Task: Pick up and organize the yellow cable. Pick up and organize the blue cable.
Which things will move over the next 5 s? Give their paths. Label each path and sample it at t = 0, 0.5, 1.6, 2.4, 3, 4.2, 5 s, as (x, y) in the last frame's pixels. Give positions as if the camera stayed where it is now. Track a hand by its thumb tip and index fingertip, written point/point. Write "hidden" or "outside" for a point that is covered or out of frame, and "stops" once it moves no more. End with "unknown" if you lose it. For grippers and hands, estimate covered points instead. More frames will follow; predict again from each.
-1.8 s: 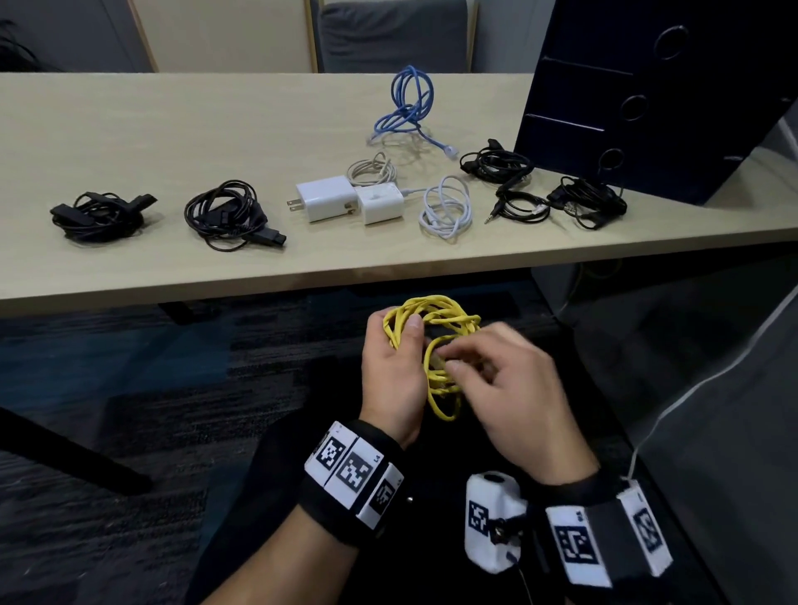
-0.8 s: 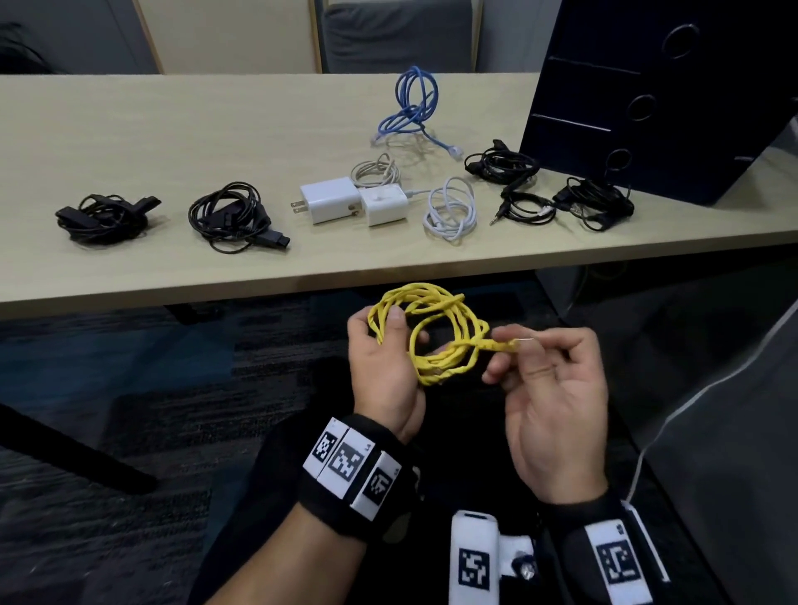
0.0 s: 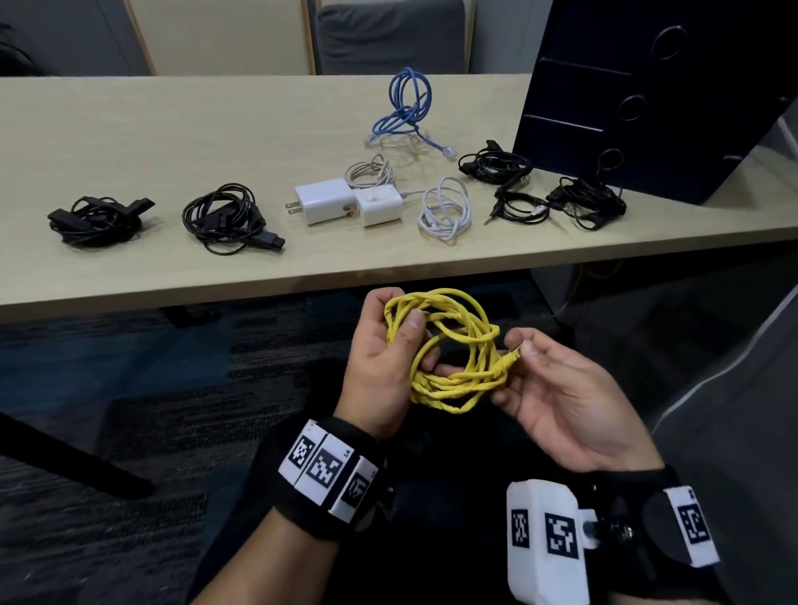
yellow ethernet cable: (448, 349) (455, 355) (458, 347) (331, 141) (243, 127) (263, 155) (263, 155)
blue ethernet cable: (407, 112) (407, 112) (407, 112) (407, 112) (407, 112) (404, 100) (514, 275)
left hand: (419, 314)/(411, 306) (440, 317)/(432, 305) (443, 307)/(441, 295) (293, 132)/(300, 134) (201, 63)/(192, 62) (260, 50)/(262, 48) (468, 284)/(465, 231)
right hand: (520, 344)/(506, 342) (516, 372)/(478, 351) (491, 347)/(495, 327) (329, 205)/(338, 136) (246, 143)/(263, 120) (433, 45)/(430, 50) (596, 284)/(600, 276)

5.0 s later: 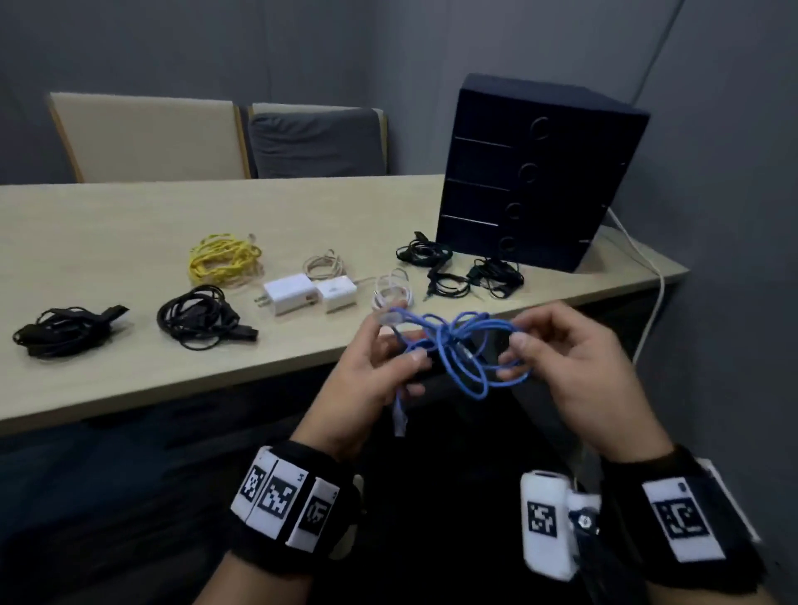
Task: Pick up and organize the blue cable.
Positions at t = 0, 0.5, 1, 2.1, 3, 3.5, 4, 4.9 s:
blue ethernet cable: (455, 346) (447, 446) (448, 456) (465, 455) (441, 439) (440, 438) (453, 420) (421, 431)
left hand: (425, 358)/(416, 318) (426, 430)/(424, 433) (427, 426)/(430, 421) (450, 446)/(447, 441) (367, 417)/(364, 415) (423, 406)/(427, 416) (437, 442)/(443, 413) (388, 417)/(386, 402)
right hand: (511, 348)/(512, 344) (457, 458)/(450, 446) (448, 457)/(450, 451) (463, 444)/(461, 447) (539, 436)/(549, 431) (469, 429)/(479, 422) (447, 445)/(455, 445) (537, 423)/(528, 427)

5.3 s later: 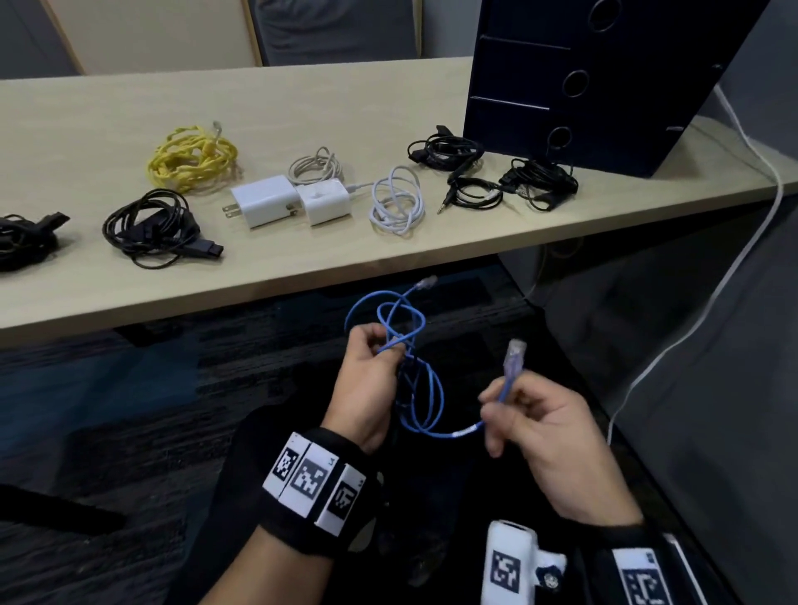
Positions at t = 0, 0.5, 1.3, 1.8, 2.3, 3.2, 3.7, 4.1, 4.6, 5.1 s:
blue ethernet cable: (411, 364) (430, 368) (430, 398) (509, 367) (465, 399) (503, 413) (443, 390) (529, 321) (464, 393) (463, 337)
left hand: (399, 343)/(397, 335) (426, 336)/(443, 343) (416, 325)/(419, 350) (383, 318)/(382, 305) (479, 373)/(484, 329) (396, 311)/(391, 342) (431, 320)/(433, 330) (424, 360)/(413, 375) (442, 347)/(437, 361) (443, 364)/(442, 373)
right hand: (472, 416)/(476, 406) (458, 405)/(448, 397) (471, 405)/(471, 382) (535, 334)/(531, 347) (480, 350)/(479, 364) (585, 332)/(604, 305) (452, 374)/(461, 347) (678, 288)/(663, 290) (488, 343)/(480, 317) (494, 341)/(488, 354)

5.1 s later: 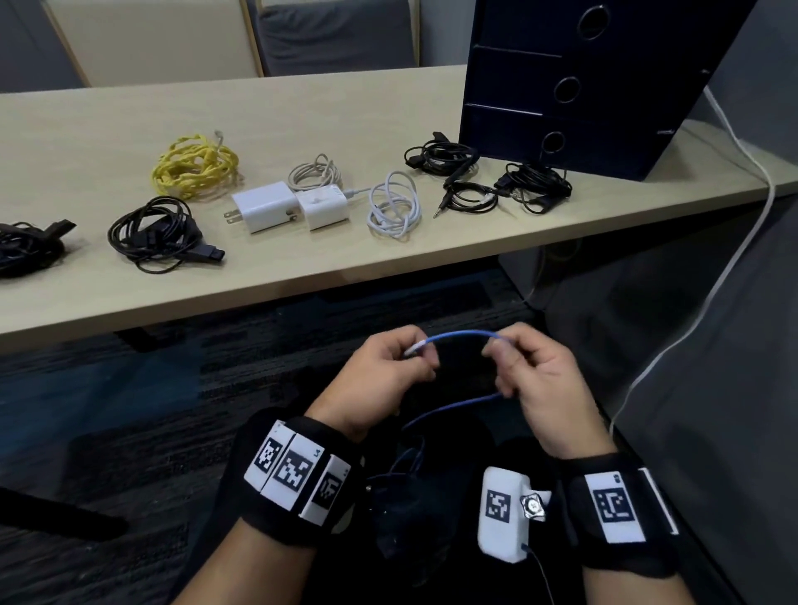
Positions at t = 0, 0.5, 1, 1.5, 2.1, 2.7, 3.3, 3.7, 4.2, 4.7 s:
blue ethernet cable: (459, 337) (456, 332) (418, 385) (458, 359) (403, 350) (416, 381) (412, 347) (343, 342) (409, 363) (446, 374)
left hand: (439, 363)/(438, 372) (380, 292)/(419, 276) (346, 282)/(363, 260) (432, 346)/(454, 367) (380, 303)/(388, 253) (406, 327)/(411, 283) (383, 304)/(431, 291) (297, 275)/(296, 253) (394, 324)/(413, 318) (424, 348)/(459, 371)
right hand: (489, 341)/(484, 354) (456, 364)/(448, 372) (439, 412)/(444, 421) (467, 342)/(481, 351) (423, 397)/(421, 397) (457, 391)/(448, 391) (432, 384)/(440, 392) (451, 434)/(456, 467) (484, 329)/(492, 344) (473, 301)/(478, 332)

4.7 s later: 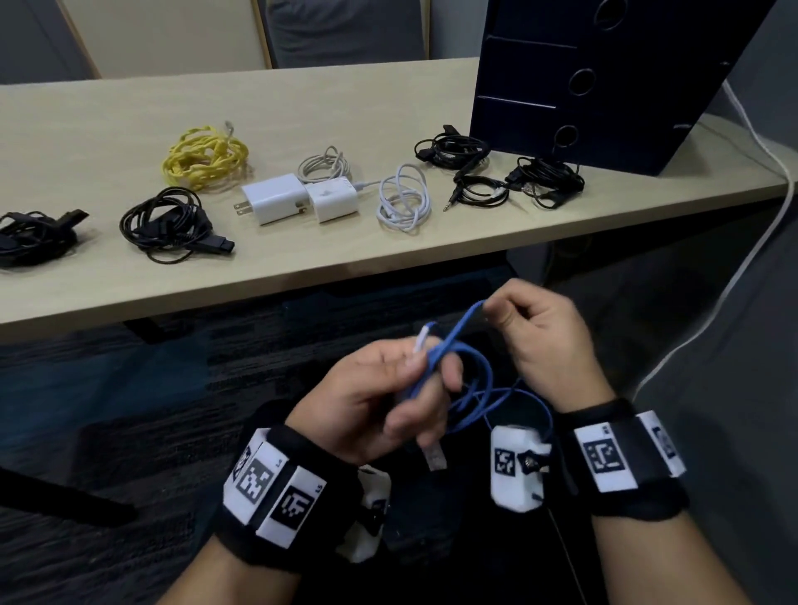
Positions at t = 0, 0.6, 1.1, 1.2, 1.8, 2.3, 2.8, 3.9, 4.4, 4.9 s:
blue ethernet cable: (455, 368) (366, 306) (461, 381) (456, 379) (436, 372) (427, 367) (438, 365) (448, 380) (387, 333) (421, 345)
left hand: (434, 340)/(469, 364) (378, 306)/(355, 250) (451, 377)/(467, 403) (444, 365)/(462, 401) (425, 341)/(427, 353) (394, 306)/(414, 345) (409, 312)/(428, 341) (430, 351)/(448, 388) (339, 298)/(366, 310) (414, 338)/(425, 367)
right hand: (484, 294)/(487, 326) (451, 437)/(450, 443) (491, 316)/(502, 323) (490, 311)/(496, 319) (492, 369)/(427, 314) (444, 348)/(438, 333) (449, 340)/(434, 324) (472, 323)/(473, 331) (412, 421)/(403, 395) (432, 352)/(405, 394)

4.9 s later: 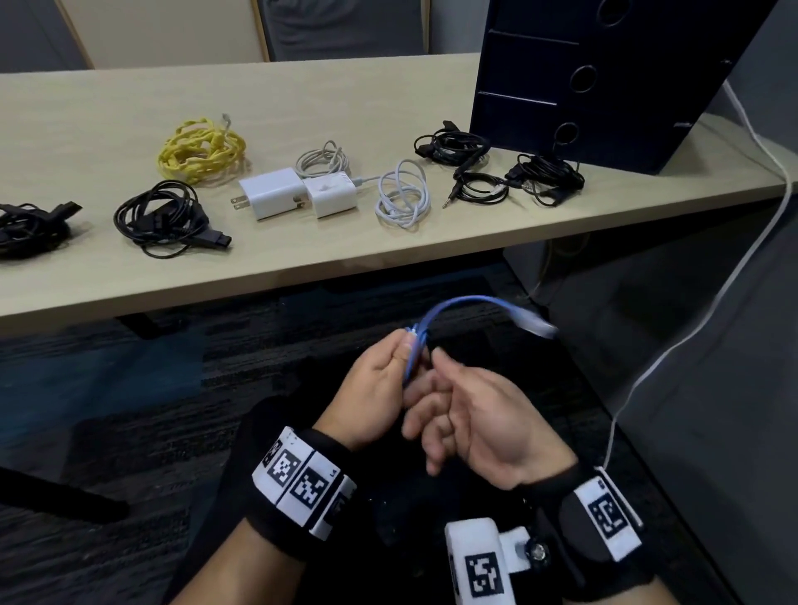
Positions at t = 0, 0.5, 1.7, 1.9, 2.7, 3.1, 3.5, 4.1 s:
blue ethernet cable: (419, 343) (433, 390) (425, 372) (420, 369) (413, 346) (407, 340) (438, 360) (438, 362)
left hand: (412, 335)/(423, 365) (411, 318)/(428, 376) (400, 330)/(394, 341) (392, 326)/(388, 338) (391, 317)/(385, 338) (379, 300)/(367, 322) (411, 310)/(395, 335) (410, 313)/(407, 338)
right hand: (431, 349)/(403, 392) (438, 354)/(421, 361) (465, 357)/(466, 371) (437, 369)/(427, 373) (393, 382)/(400, 377) (523, 318)/(503, 320) (464, 329)/(446, 348) (448, 345)/(435, 344)

